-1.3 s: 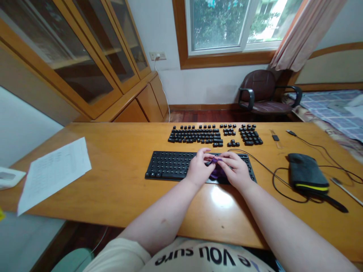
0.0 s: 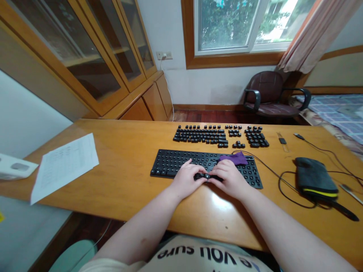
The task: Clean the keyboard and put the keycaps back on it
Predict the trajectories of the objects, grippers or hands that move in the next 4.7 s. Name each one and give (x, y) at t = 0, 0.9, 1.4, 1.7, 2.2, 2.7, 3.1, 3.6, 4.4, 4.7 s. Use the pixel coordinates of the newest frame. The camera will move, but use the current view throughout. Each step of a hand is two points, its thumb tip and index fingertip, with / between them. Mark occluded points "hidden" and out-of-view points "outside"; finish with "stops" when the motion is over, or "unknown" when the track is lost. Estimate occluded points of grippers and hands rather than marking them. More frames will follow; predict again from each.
purple cleaning cloth: (234, 159) (234, 159) (234, 159) (234, 159) (234, 159) (229, 164) stops
black keycap: (220, 145) (220, 145) (220, 145) (220, 145) (220, 145) (220, 145) (220, 145) (221, 145) (222, 144) (210, 155)
left hand: (206, 180)/(207, 174) (202, 179)/(202, 177) (201, 179)/(202, 177) (202, 179)/(202, 177) (202, 179)/(203, 177) (204, 179)/(204, 175) (210, 152)/(210, 148) (222, 146)/(221, 145) (222, 148)/(224, 146) (212, 161)/(213, 153)
right hand: (210, 181)/(208, 175) (207, 180)/(206, 177) (207, 180)/(206, 177) (206, 180)/(206, 178) (206, 181)/(206, 178) (240, 150)/(244, 153) (243, 150)/(242, 153) (248, 148)/(245, 149) (242, 149)/(240, 149) (231, 155)/(231, 150)

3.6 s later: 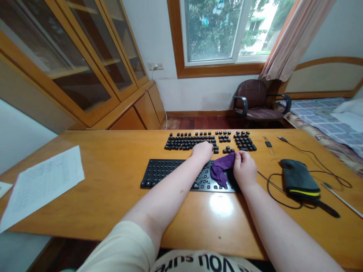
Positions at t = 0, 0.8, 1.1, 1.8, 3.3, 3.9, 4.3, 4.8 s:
purple cleaning cloth: (221, 168) (220, 171) (218, 170) (212, 172) (213, 175) (213, 174) (215, 177) (212, 175)
black keycap: (211, 152) (212, 151) (201, 163) (206, 168) (207, 167) (207, 171) (208, 168) (208, 168)
left hand: (213, 153)/(212, 152) (213, 155)/(215, 152) (204, 168)/(204, 161) (208, 173)/(205, 160) (208, 172)/(202, 165) (209, 175)/(202, 171) (209, 173)/(202, 165) (210, 172)/(208, 167)
right hand: (237, 154)/(235, 155) (232, 155)/(230, 155) (221, 161)/(221, 156) (210, 171)/(210, 168) (211, 168)/(214, 168) (210, 170)/(209, 169) (215, 164)/(212, 167) (211, 169)/(211, 169)

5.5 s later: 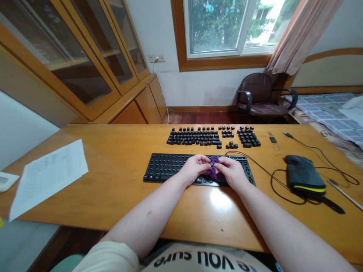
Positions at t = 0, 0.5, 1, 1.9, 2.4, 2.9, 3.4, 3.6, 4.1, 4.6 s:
purple cleaning cloth: (214, 169) (215, 170) (217, 170) (217, 170) (217, 168) (216, 172) (228, 162) (238, 165) stops
black keycap: (210, 163) (211, 161) (211, 161) (211, 161) (211, 159) (214, 164) (212, 163) (212, 164) (214, 163) (206, 177)
left hand: (213, 166)/(208, 162) (212, 163)/(208, 160) (210, 161)/(206, 160) (214, 167)/(209, 160) (213, 165)/(211, 159) (213, 169)/(216, 164) (211, 168)/(214, 162) (212, 167)/(212, 162) (212, 167)/(212, 162) (206, 181)/(205, 172)
right hand: (214, 165)/(215, 166) (216, 164)/(214, 162) (216, 163)/(216, 160) (218, 161)/(221, 157) (220, 161)/(221, 158) (216, 165)/(219, 164) (244, 149)/(246, 150) (247, 151)/(248, 149) (217, 166)/(214, 161) (208, 179)/(208, 176)

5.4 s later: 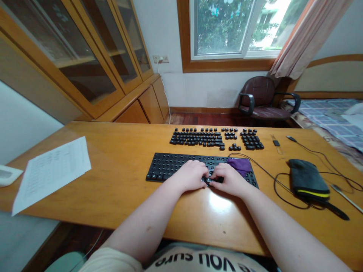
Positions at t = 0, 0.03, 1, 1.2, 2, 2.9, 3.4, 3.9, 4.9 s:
purple cleaning cloth: (240, 165) (240, 165) (240, 165) (240, 165) (240, 165) (240, 165) (240, 165) (240, 165) (230, 163)
black keycap: (222, 148) (222, 148) (222, 148) (222, 148) (222, 148) (222, 147) (221, 149) (213, 163) (210, 161)
left hand: (205, 186)/(207, 179) (205, 186)/(207, 179) (207, 182)/(207, 180) (207, 183)/(207, 181) (208, 184)/(207, 181) (210, 175)/(202, 177) (210, 172)/(205, 172) (212, 168)/(216, 160) (212, 165)/(212, 160)
right hand: (211, 183)/(213, 183) (211, 183)/(213, 183) (211, 184)/(211, 182) (211, 184)/(211, 182) (210, 184)/(211, 183) (224, 150)/(222, 147) (222, 151)/(221, 149) (215, 167)/(216, 162) (232, 160)/(231, 157)

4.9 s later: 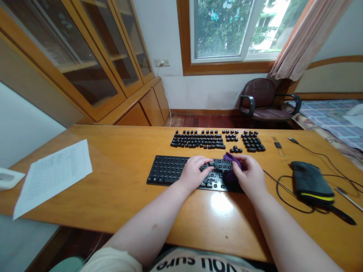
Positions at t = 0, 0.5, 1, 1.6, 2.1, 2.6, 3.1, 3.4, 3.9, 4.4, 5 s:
purple cleaning cloth: (231, 166) (221, 170) (222, 172) (225, 170) (222, 176) (223, 176) (221, 174) (222, 175) (223, 180) (221, 178) (220, 173)
black keycap: (212, 163) (216, 169) (217, 169) (217, 166) (215, 170) (217, 167) (216, 167) (217, 169) (217, 172) (215, 170) (216, 169)
left hand: (213, 167)/(213, 162) (217, 173)/(216, 168) (219, 174)/(218, 171) (217, 172)/(216, 164) (216, 175)/(216, 159) (217, 172)/(217, 160) (215, 170)/(219, 162) (218, 174)/(219, 164) (223, 181)/(218, 171) (220, 177)/(216, 170) (214, 173)/(218, 165)
right hand: (234, 162)/(233, 160) (221, 168)/(223, 167) (219, 168)/(221, 169) (225, 164)/(224, 159) (218, 174)/(217, 170) (222, 169)/(219, 165) (223, 171)/(219, 173) (221, 170)/(220, 166) (221, 172)/(221, 172) (219, 170)/(218, 170) (220, 173)/(219, 172)

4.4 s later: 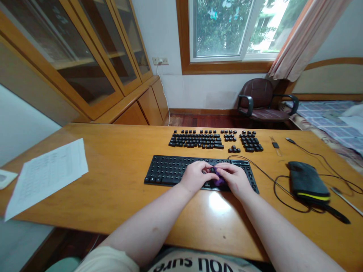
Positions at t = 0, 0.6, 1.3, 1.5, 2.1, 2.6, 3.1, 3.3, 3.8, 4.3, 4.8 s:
purple cleaning cloth: (220, 178) (218, 173) (219, 177) (230, 172) (239, 162) stops
black keycap: (213, 170) (214, 169) (213, 167) (212, 165) (214, 170) (215, 178) (214, 185) stops
left hand: (218, 177)/(214, 170) (212, 173)/(216, 165) (215, 172)/(215, 164) (214, 170)/(214, 161) (214, 174)/(216, 164) (215, 181)/(216, 173) (214, 193)/(213, 184) (214, 190)/(212, 184) stops
right hand: (217, 170)/(216, 170) (218, 173)/(217, 172) (220, 170)/(218, 170) (236, 159)/(234, 157) (217, 175)/(216, 168) (216, 183)/(217, 180) (215, 189)/(217, 186) (215, 191)/(218, 186) (216, 187)/(218, 187) stops

